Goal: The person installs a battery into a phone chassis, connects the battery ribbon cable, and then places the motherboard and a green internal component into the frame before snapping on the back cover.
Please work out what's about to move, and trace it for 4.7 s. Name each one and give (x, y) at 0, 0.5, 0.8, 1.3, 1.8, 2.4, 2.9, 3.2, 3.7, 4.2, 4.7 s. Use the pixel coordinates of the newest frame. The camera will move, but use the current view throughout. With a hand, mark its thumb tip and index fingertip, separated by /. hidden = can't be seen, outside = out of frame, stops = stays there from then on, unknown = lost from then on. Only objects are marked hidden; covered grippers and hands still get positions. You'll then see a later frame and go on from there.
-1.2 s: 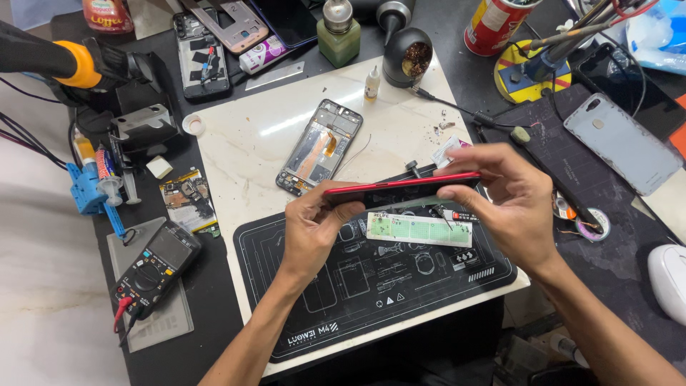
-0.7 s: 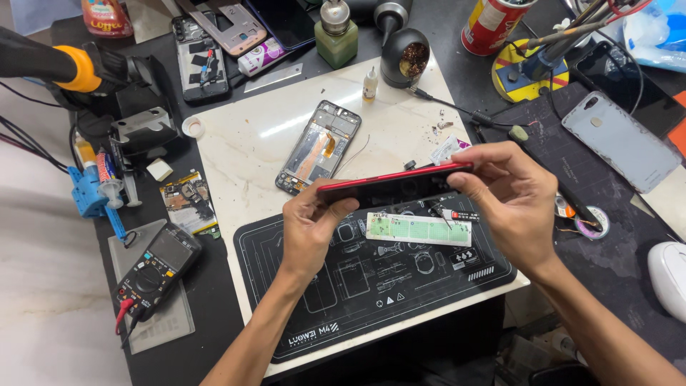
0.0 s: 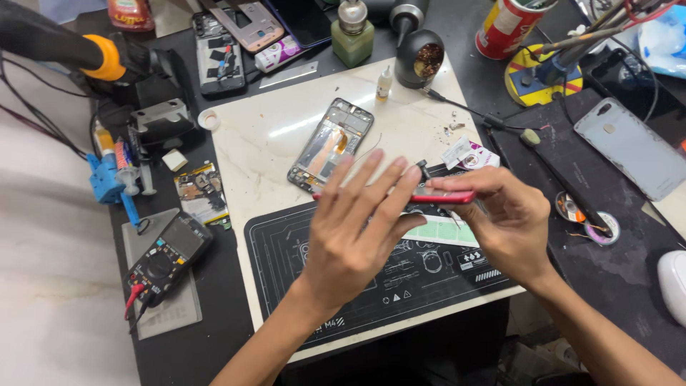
red smartphone: (399, 196) (416, 199) (423, 214) (420, 206) (410, 214) (398, 197) (401, 211) (403, 209) (402, 196) (398, 187) (425, 203)
left hand: (420, 219)/(413, 174) (403, 214)/(411, 193) (417, 226)/(422, 198) (402, 217)/(401, 200) (398, 222)/(403, 210) (383, 207)/(381, 193) (389, 213)/(391, 204) (391, 213)/(391, 206) (375, 203)/(375, 198) (376, 199)/(373, 193) (384, 210)/(390, 192)
right hand: (451, 201)/(450, 185) (456, 208)/(466, 180) (449, 227)/(451, 210) (446, 222)/(449, 191) (432, 227)/(425, 205) (438, 207)/(435, 189) (422, 229)/(418, 208) (426, 224)/(420, 197) (451, 206)/(453, 177) (444, 207)/(454, 162) (457, 218)/(465, 197)

